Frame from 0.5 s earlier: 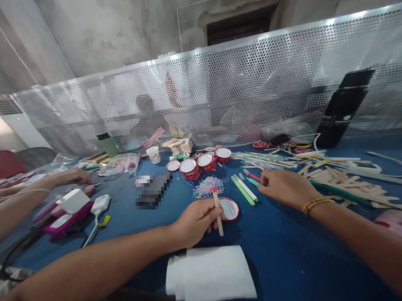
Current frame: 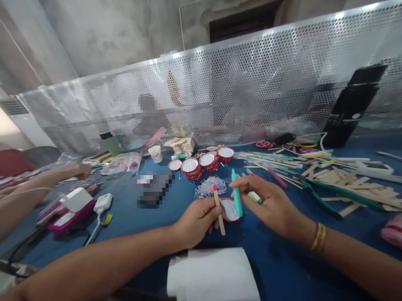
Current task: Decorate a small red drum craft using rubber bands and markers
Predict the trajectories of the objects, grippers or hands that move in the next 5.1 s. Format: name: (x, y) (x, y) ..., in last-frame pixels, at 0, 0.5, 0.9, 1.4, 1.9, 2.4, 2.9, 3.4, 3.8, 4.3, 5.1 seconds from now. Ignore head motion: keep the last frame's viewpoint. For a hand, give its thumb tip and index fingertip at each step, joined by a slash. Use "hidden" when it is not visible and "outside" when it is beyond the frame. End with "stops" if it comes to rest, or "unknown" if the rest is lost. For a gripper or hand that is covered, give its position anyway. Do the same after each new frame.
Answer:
teal marker: (237, 194) (248, 222) (241, 219) (240, 218) (244, 218) stops
right hand: (242, 192)/(233, 187) (243, 216)/(235, 211) (236, 214)/(232, 213) (235, 215)/(230, 214) (238, 212)/(233, 210) stops

